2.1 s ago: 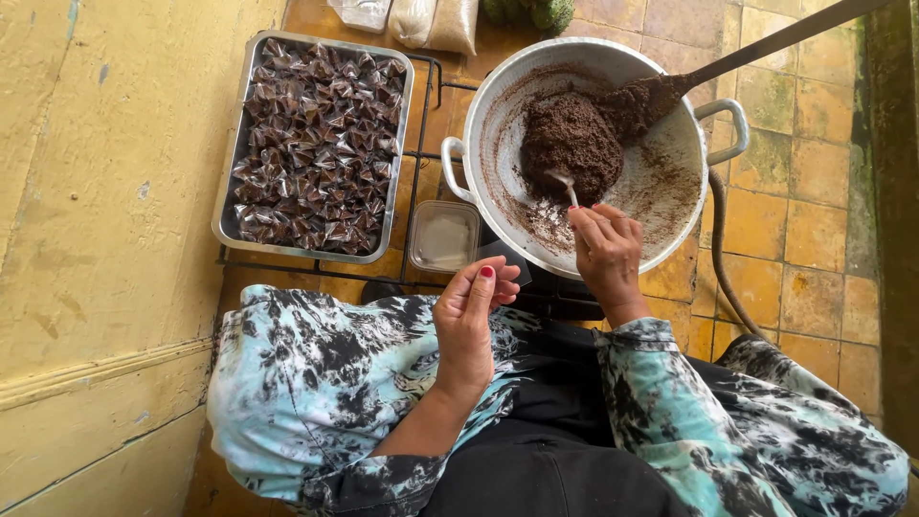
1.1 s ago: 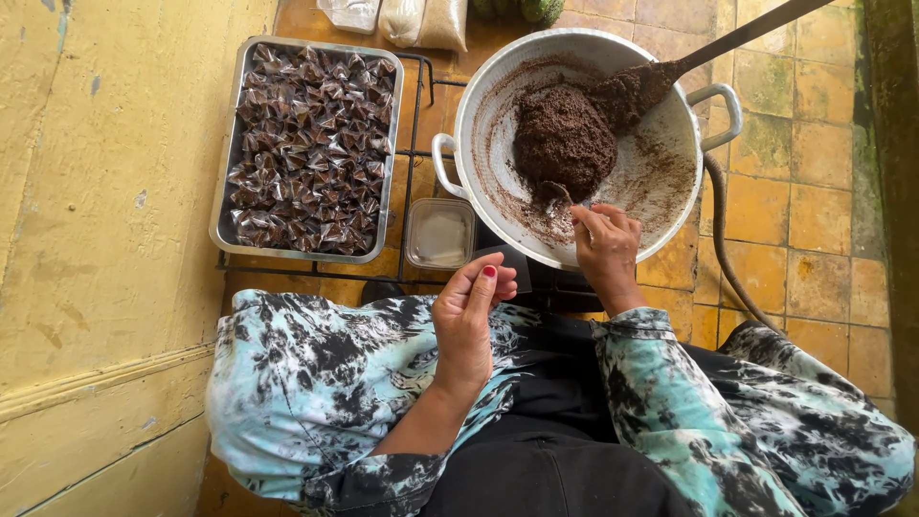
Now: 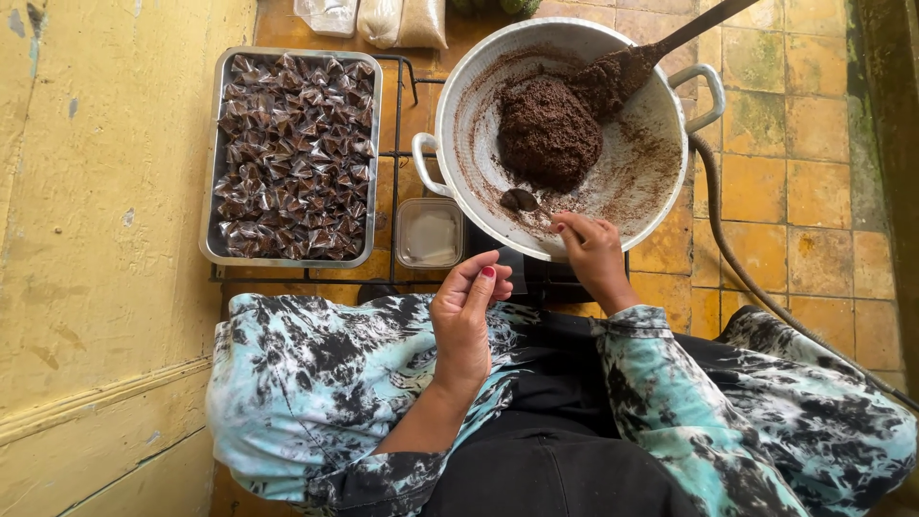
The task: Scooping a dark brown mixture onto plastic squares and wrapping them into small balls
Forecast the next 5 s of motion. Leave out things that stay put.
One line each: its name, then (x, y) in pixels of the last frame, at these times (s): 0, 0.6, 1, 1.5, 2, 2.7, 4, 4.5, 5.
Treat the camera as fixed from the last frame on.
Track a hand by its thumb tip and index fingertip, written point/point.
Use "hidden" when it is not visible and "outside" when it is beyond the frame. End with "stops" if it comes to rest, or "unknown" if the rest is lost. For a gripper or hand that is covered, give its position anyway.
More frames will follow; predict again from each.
small metal spoon: (540, 211) (551, 217) (558, 226) (550, 218) (557, 220) (589, 240) (587, 253) (582, 266) (583, 263)
clear plastic wrapper square: (508, 273) (507, 272) (505, 271) (507, 270) (511, 263) (527, 228) (528, 242) (518, 244) (518, 243)
left hand: (488, 271)/(494, 256) (486, 270)/(492, 254) (484, 269)/(490, 254) (487, 271)/(490, 254) (498, 268)/(501, 248) (534, 256)/(517, 214) (533, 260)/(510, 220) (523, 263)/(503, 219) (520, 266)/(500, 216)
right hand: (561, 226)/(554, 219) (570, 233)/(566, 223) (576, 246)/(573, 232) (557, 230)/(553, 227) (587, 229)/(579, 226) (610, 281)/(597, 269) stops

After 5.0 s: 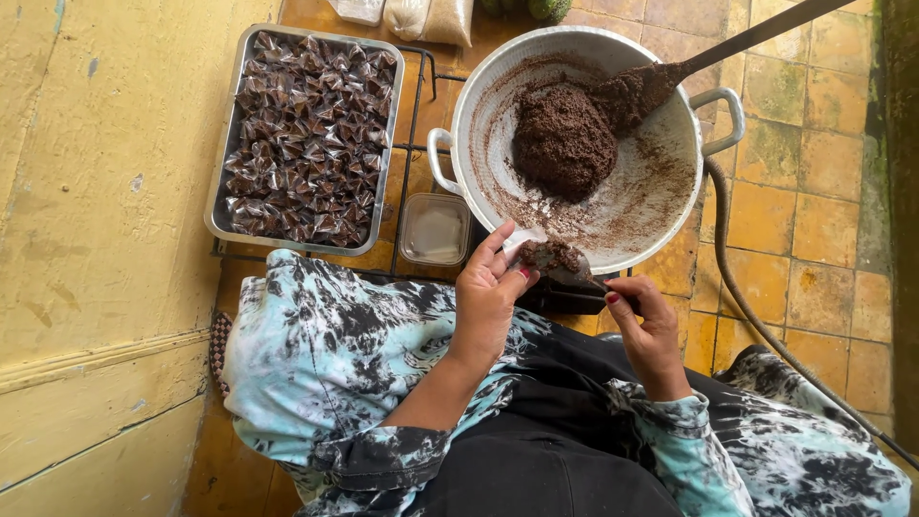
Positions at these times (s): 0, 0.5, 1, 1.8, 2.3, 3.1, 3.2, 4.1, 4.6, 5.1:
small metal spoon: (589, 277) (614, 238) (623, 230) stops
clear plastic wrapper square: (526, 250) (534, 254) (544, 274) (562, 288) (565, 295) (597, 340) (602, 355) (594, 333) (604, 345) (592, 333)
left hand: (525, 274)/(510, 221) (521, 275)/(503, 219) (522, 267)/(528, 247) (537, 287)/(550, 267) (568, 306)/(567, 281) (590, 335)/(592, 330) (598, 347)/(593, 337) (587, 339)/(594, 316) (596, 349)/(600, 326) (605, 345)/(606, 313)
right hand: (614, 292)/(609, 282) (625, 268)/(628, 260) (566, 291)/(562, 268) (593, 295)/(573, 272) (596, 317)/(601, 302) (617, 317)/(612, 315) (615, 318)/(607, 319) (613, 330)/(580, 291) (645, 354)/(573, 287) (619, 327)/(582, 276)

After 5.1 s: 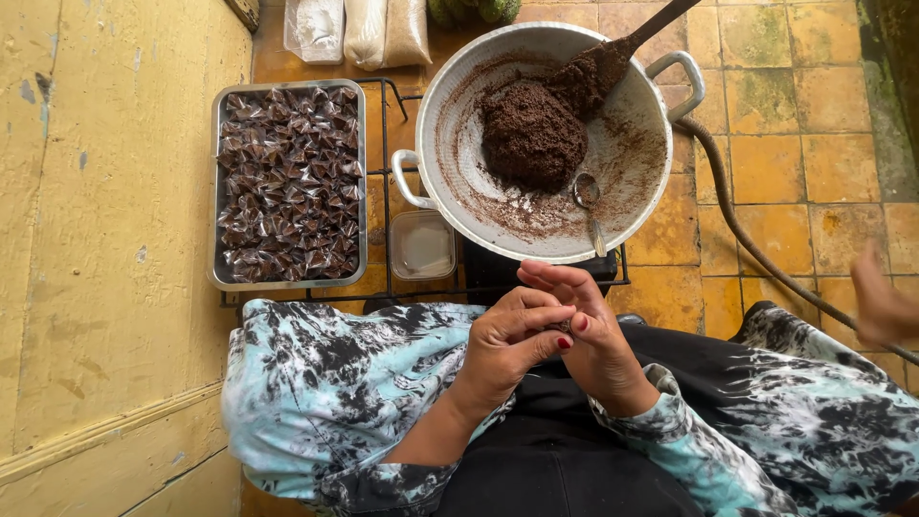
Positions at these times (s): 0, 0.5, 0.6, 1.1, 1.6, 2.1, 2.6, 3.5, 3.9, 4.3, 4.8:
clear plastic wrapper square: (560, 326) (544, 304) (547, 308) (550, 320) (544, 308) (542, 299) (541, 301) (535, 301) stops
left hand: (572, 336)/(569, 304) (525, 296)/(543, 282) (532, 297)/(542, 276) (542, 303)/(542, 304) (530, 293)/(534, 287) (526, 293)/(528, 280) (532, 299)/(532, 286) (526, 302)/(528, 291) (519, 295)/(515, 272) (525, 302)/(524, 289) (521, 302)/(522, 291)
right hand: (583, 316)/(548, 270) (553, 311)/(559, 300) (559, 308)/(555, 302) (559, 303)/(554, 310) (559, 308)/(557, 284) (550, 311)/(547, 286) (547, 308)/(548, 286) (540, 301)/(538, 291) (550, 291)/(530, 278) (543, 299)/(543, 294) (540, 310)/(538, 288)

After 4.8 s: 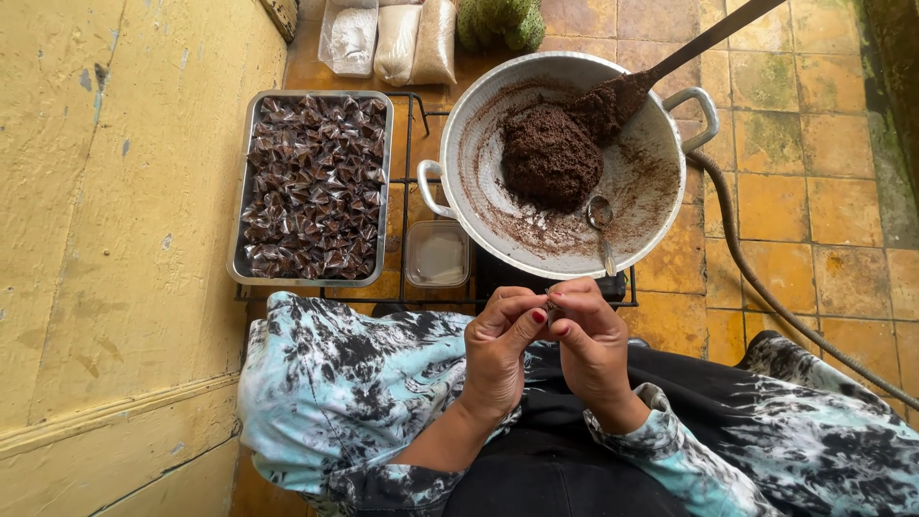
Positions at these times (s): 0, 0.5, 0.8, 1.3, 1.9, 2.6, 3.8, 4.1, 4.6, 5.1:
clear plastic wrapper square: (551, 312) (554, 315) (555, 318) (548, 317) (553, 320) (553, 319) (473, 304) (409, 274) (305, 148) hidden
left hand: (539, 309)/(540, 300) (543, 315)/(544, 302) (546, 317)/(548, 305) (531, 306)/(535, 300) (544, 321)/(545, 309) (534, 310)/(527, 289) (500, 332)/(509, 322) (464, 323)/(470, 300) (418, 317)/(435, 301) (523, 364)/(523, 360)
right hand: (557, 319)/(556, 298) (565, 311)/(560, 297) (568, 313)/(558, 301) (561, 306)/(557, 305) (560, 319)/(559, 311) (567, 307)/(553, 298) (483, 291)/(476, 283) (411, 254)/(401, 259) (307, 132)/(311, 139) (407, 240)/(401, 245)

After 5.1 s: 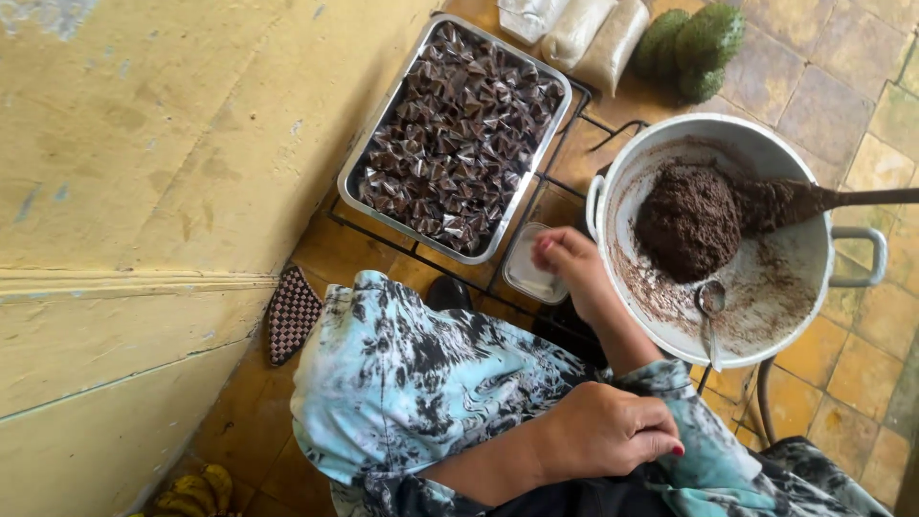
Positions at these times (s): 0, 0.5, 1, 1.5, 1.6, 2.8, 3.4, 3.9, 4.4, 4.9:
small metal spoon: (712, 322) (712, 322) (712, 322) (712, 322) (712, 322) (712, 322) (712, 322) (712, 322) (731, 307) (689, 275)
clear plastic wrapper square: hidden hidden hidden hidden hidden (552, 303) (631, 346) (731, 401) (714, 403) (667, 364)
left hand: (677, 445)/(672, 439) (597, 472)/(596, 446) (599, 468)/(599, 442) (607, 470)/(597, 443) (606, 473)/(594, 447) (557, 285)/(561, 277) (623, 351)/(622, 311) (710, 412)/(739, 402) (686, 423)/(708, 389) (654, 384)/(665, 349)
right hand: (546, 244)/(537, 246) (527, 275)/(526, 244) (537, 241)/(538, 268) (552, 286)/(541, 276) (548, 281)/(546, 282) (550, 305)/(557, 333) (609, 323)/(571, 310) (712, 337)/(729, 353) (743, 313)/(739, 311) (689, 308)/(693, 292)

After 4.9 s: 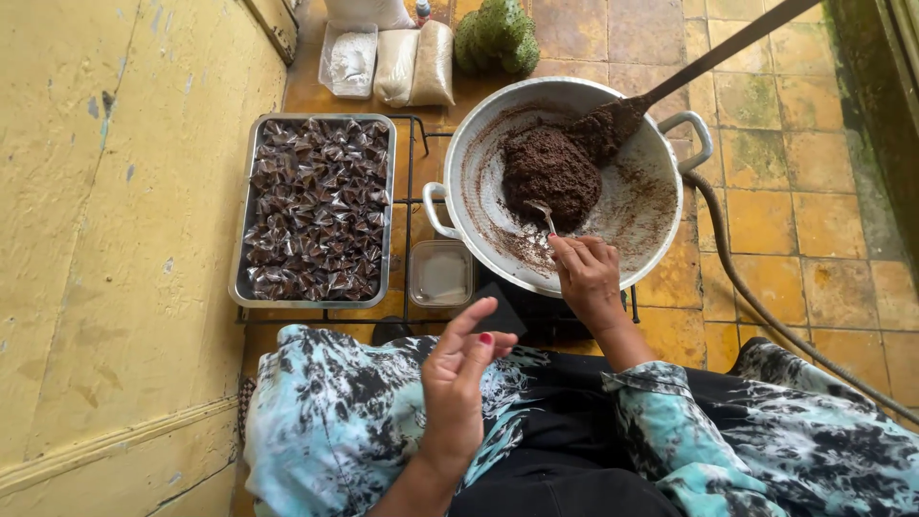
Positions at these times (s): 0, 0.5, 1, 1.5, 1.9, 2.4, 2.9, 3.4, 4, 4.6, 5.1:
small metal spoon: (550, 224) (542, 223) (547, 225) (553, 230) (558, 235) (565, 241) (584, 240) (579, 280) (571, 312) (580, 320) (602, 257)
clear plastic wrapper square: (495, 316) (507, 314) (513, 312) (521, 308) (523, 305) (513, 303) (508, 296) (506, 299) (520, 304) (524, 313) (518, 298)
left hand: (489, 338)/(491, 304) (506, 335)/(508, 299) (510, 334)/(510, 299) (520, 326)/(523, 295) (521, 319)/(524, 289) (510, 316)/(512, 287) (497, 307)/(501, 285) (509, 307)/(498, 274) (526, 319)/(507, 275) (526, 325)/(506, 280) (511, 322)/(487, 275)
right hand: (556, 253)/(550, 238) (547, 249)/(542, 239) (555, 249)/(549, 239) (571, 240)/(561, 234) (572, 249)/(564, 246) (579, 256)/(574, 250) (632, 252)/(620, 245) (605, 329)/(595, 311) (597, 332)/(585, 327) (598, 334)/(585, 330) (615, 295)/(617, 283)

